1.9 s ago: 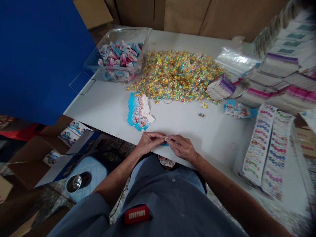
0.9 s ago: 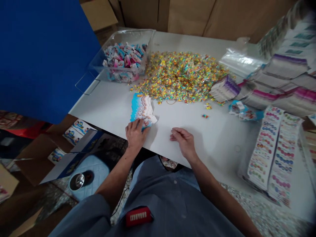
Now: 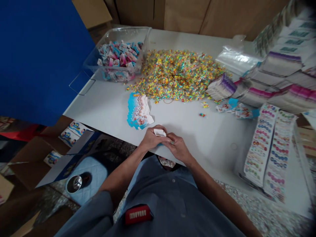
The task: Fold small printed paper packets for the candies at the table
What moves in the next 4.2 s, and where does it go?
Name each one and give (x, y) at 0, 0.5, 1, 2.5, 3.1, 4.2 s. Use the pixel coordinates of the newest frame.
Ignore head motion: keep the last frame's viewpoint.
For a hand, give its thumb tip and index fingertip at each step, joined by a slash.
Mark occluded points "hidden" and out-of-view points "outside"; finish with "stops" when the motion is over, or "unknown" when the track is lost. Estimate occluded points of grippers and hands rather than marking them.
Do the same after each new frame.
blue and white printed paper packet: (160, 134) (164, 136) (164, 136) (167, 138) (168, 139) (226, 112)
left hand: (171, 141)/(166, 135) (160, 133)/(161, 133) (163, 135)/(161, 134) (167, 136)/(169, 134) (167, 139)/(169, 135) (144, 126)/(141, 121)
right hand: (163, 141)/(161, 139) (166, 137)/(162, 137) (167, 140)/(165, 134) (171, 137)/(169, 135) (173, 141)/(168, 137) (176, 131)/(177, 129)

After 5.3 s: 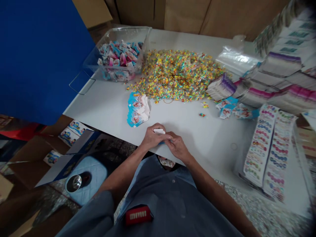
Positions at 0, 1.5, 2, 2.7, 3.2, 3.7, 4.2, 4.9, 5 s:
left hand: (172, 137)/(166, 132) (161, 135)/(159, 134) (160, 136)/(158, 134) (159, 135)/(157, 133) (157, 137)/(159, 135) stops
right hand: (163, 138)/(159, 139) (163, 138)/(161, 138) (166, 137)/(162, 134) (164, 136)/(164, 134) (164, 141)/(160, 136) stops

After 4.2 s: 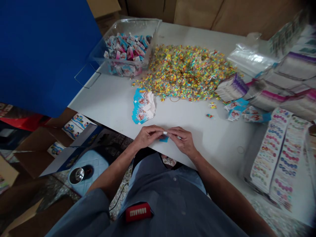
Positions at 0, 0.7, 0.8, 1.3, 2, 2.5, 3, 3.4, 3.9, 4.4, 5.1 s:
blue and white printed paper packet: (164, 136) (164, 136) (164, 136) (164, 137) (204, 115) (223, 111) stops
blue and white printed paper packet: hidden hidden hidden hidden hidden (144, 114) (145, 113) (144, 111) (151, 138) (168, 142) (176, 137)
left hand: (164, 133)/(165, 133) (164, 133)/(165, 133) (163, 134)/(166, 133) (162, 136)/(165, 134) (141, 109)/(132, 103) (146, 107)/(136, 108) (142, 107)/(139, 109) (138, 105)/(139, 112) (159, 141)/(159, 135) (180, 155)/(174, 147) (174, 135)/(174, 133)
right hand: (169, 135)/(165, 132) (170, 135)/(165, 133) (170, 136)/(165, 133) (169, 140)/(163, 137) (208, 122)/(207, 118) (173, 123)/(173, 122) (153, 109)/(153, 108) (146, 103)/(147, 105) (160, 127)/(162, 129) (170, 146)/(168, 136) (175, 138)/(172, 133)

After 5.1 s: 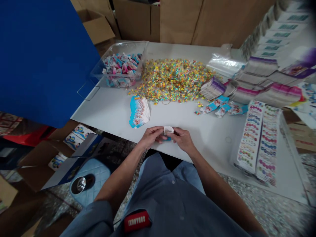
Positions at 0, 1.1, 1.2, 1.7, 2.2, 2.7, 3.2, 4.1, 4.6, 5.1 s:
blue and white printed paper packet: (168, 132) (164, 135) (164, 134) (163, 135) (164, 136) (165, 136) (164, 136) (164, 137) (165, 137) (188, 119)
left hand: (165, 130)/(167, 130) (165, 134)/(163, 132) (165, 134)/(163, 132) (164, 134)/(164, 133) (163, 136)/(165, 134) (164, 137)/(166, 134) (164, 136)/(167, 134) (163, 137)/(167, 135) (162, 140)/(166, 136) (146, 123)/(142, 116)
right hand: (168, 133)/(165, 130) (170, 133)/(168, 132) (169, 133)/(168, 132) (169, 134)/(169, 133) (169, 136)/(167, 135) (169, 136)/(167, 134) (169, 136)/(167, 135) (171, 139)/(167, 138) (171, 141)/(167, 140) (192, 125)/(193, 122)

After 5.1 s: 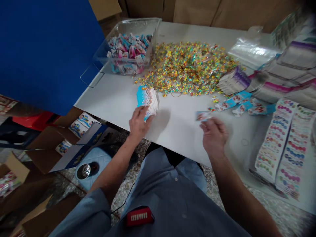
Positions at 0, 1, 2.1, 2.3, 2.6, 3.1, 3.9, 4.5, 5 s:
blue and white printed paper packet: (203, 117) (247, 115) stops
blue and white printed paper packet: (148, 114) (170, 120) (171, 129) (171, 131) (171, 132) stops
left hand: (153, 117)/(150, 109) (166, 118)/(163, 120) (167, 128)/(168, 127) (170, 128)/(167, 127) (170, 130)/(168, 128) (172, 131)/(170, 129) (172, 132)/(174, 129) (171, 132)/(173, 131) (171, 130)/(170, 126)
right hand: (207, 123)/(208, 120) (174, 124)/(169, 126) (173, 132)/(170, 131) (173, 134)/(170, 131) (176, 131)/(173, 129) (176, 129)/(175, 129) (177, 133)/(175, 130) stops

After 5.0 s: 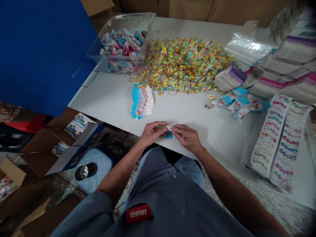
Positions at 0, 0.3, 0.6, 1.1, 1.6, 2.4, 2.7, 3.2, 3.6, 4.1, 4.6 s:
blue and white printed paper packet: (168, 132) (243, 113) (244, 118) stops
blue and white printed paper packet: hidden (144, 111) (143, 111) (163, 119) (161, 123) (164, 128) (165, 127) (163, 129) stops
left hand: (167, 128)/(166, 124) (142, 116)/(140, 109) (140, 116)/(138, 110) (163, 126)/(160, 121) (173, 131)/(168, 123) (159, 127)/(161, 126) (160, 127)/(160, 127) (162, 129)/(159, 128) (160, 130)/(160, 129) stops
right hand: (174, 132)/(171, 129) (203, 116)/(201, 114) (179, 124)/(179, 122) (170, 124)/(168, 127) (171, 130)/(169, 124) (167, 131)/(166, 127) (167, 131)/(166, 127) (168, 129)/(166, 129) (168, 130)/(164, 128) stops

